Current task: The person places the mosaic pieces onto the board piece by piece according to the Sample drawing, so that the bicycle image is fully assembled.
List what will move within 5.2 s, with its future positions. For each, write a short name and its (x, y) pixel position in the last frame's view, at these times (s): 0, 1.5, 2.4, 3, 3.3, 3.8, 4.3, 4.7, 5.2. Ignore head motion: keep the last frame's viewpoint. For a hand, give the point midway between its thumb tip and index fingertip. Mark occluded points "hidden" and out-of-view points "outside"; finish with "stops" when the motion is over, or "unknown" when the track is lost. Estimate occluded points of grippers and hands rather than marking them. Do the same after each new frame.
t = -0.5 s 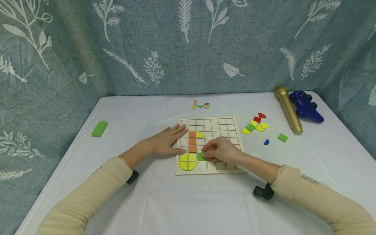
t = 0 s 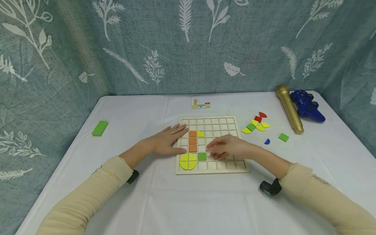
green square tile: (284, 137) (284, 137) (282, 137) (283, 131) (275, 130) (255, 136) (238, 144) (224, 151) (212, 155)
right hand: (201, 148) (269, 121) (269, 134) (271, 129) (264, 127) (246, 134) (230, 141) (217, 149) (206, 152)

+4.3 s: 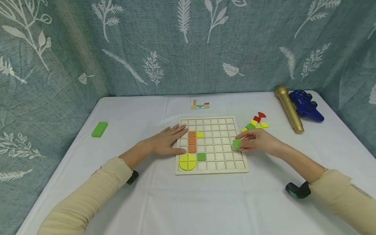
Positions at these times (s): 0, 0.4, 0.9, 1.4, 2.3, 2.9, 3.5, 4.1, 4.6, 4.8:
green square tile: (237, 144) (223, 151) (212, 155) stops
right hand: (229, 141) (216, 149) (205, 153) (204, 153) (231, 135) (244, 124) (238, 124) stops

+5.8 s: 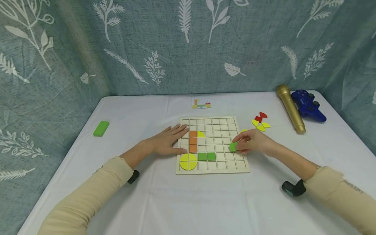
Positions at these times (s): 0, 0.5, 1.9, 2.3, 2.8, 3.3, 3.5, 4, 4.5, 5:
green square tile: (233, 147) (224, 154) (220, 156) stops
blue semicircle tile: (268, 142) (268, 142) (268, 142) (268, 142) (268, 142) (266, 141) (258, 145) (256, 144) (256, 144) (256, 140)
right hand: (226, 145) (217, 152) (232, 137) (245, 131) (254, 138) (256, 139) (256, 138) (245, 142) stops

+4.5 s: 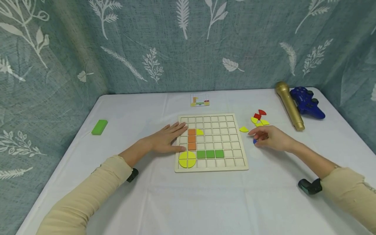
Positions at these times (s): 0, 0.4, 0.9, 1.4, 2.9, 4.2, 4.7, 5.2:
blue semicircle tile: (255, 141) (255, 138) (248, 140) (237, 147) (212, 164) (210, 160) stops
right hand: (243, 139) (242, 138) (238, 141) (228, 149) (208, 165) (207, 160) (210, 158) (227, 142)

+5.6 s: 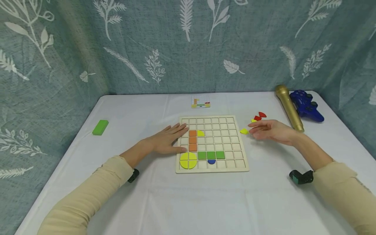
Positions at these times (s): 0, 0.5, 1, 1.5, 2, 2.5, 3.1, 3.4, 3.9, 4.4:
yellow quarter-circle tile: (244, 131) (244, 131) (244, 131) (243, 133) (240, 144) (234, 159) (233, 161) (233, 162) (232, 162) (230, 163)
right hand: (241, 131) (237, 127) (234, 127) (235, 131) (231, 142) (226, 157) (225, 159) (225, 159) (224, 157) (222, 157)

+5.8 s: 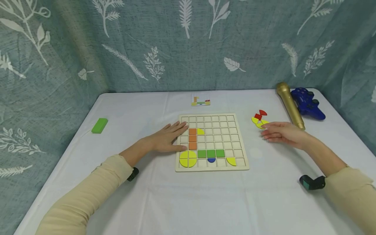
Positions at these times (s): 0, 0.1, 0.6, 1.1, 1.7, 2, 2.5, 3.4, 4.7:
yellow quarter-circle tile: (260, 125) (260, 125) (260, 125) (258, 126) (257, 125) (260, 121) (249, 131) (231, 150) (230, 154)
right hand: (254, 128) (257, 125) (256, 121) (250, 124) (247, 125) (246, 121) (238, 128) (221, 148) (220, 142)

